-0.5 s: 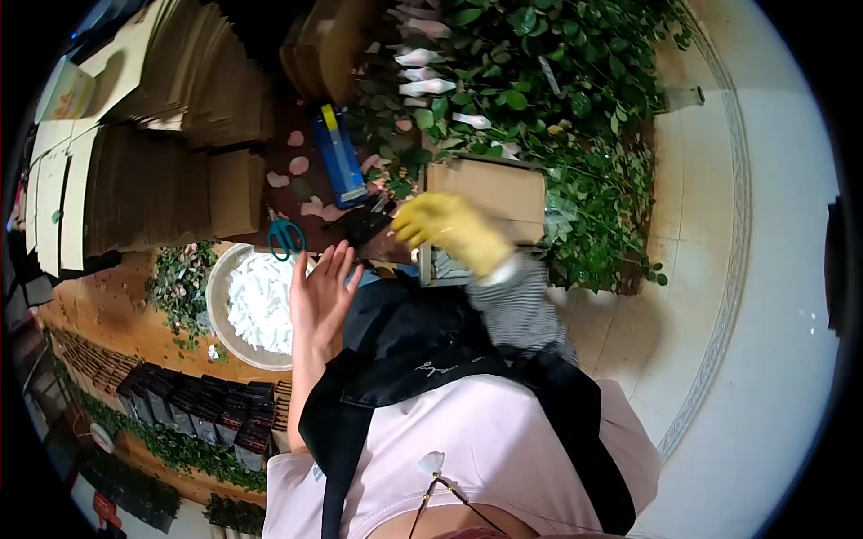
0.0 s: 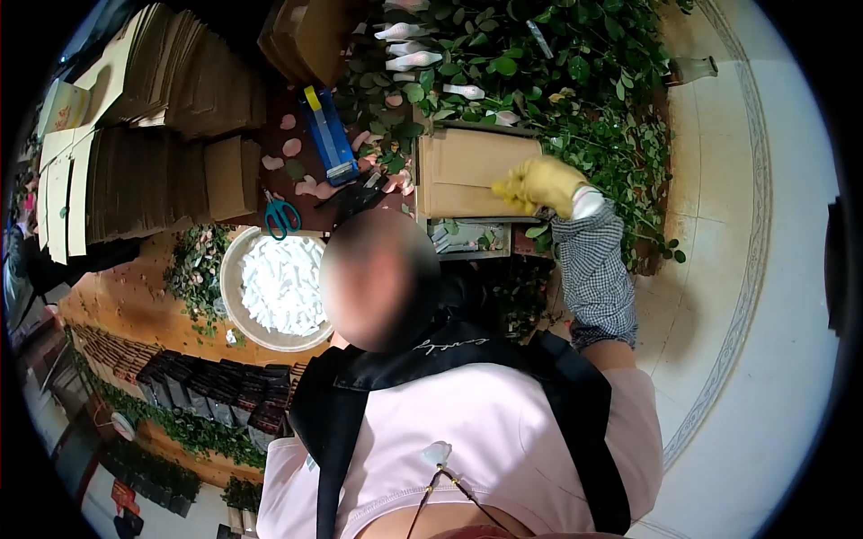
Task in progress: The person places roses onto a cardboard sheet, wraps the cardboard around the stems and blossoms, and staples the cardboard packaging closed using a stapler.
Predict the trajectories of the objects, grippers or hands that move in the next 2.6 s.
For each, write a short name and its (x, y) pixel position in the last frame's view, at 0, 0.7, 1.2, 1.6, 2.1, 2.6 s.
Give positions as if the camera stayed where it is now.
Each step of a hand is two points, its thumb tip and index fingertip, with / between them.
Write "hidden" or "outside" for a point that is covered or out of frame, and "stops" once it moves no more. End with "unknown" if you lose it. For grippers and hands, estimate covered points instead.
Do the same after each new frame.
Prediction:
left hand: (352, 247)/(380, 243) (310, 243)/(356, 230) (346, 181)/(366, 186) (379, 180)/(390, 180) (558, 153)/(596, 120) (525, 205)/(529, 195)
right hand: (494, 192)/(513, 212) (320, 127)/(325, 137) (364, 258)/(363, 259) (436, 271)/(432, 274) (567, 233)/(550, 239) (510, 234)/(498, 243)

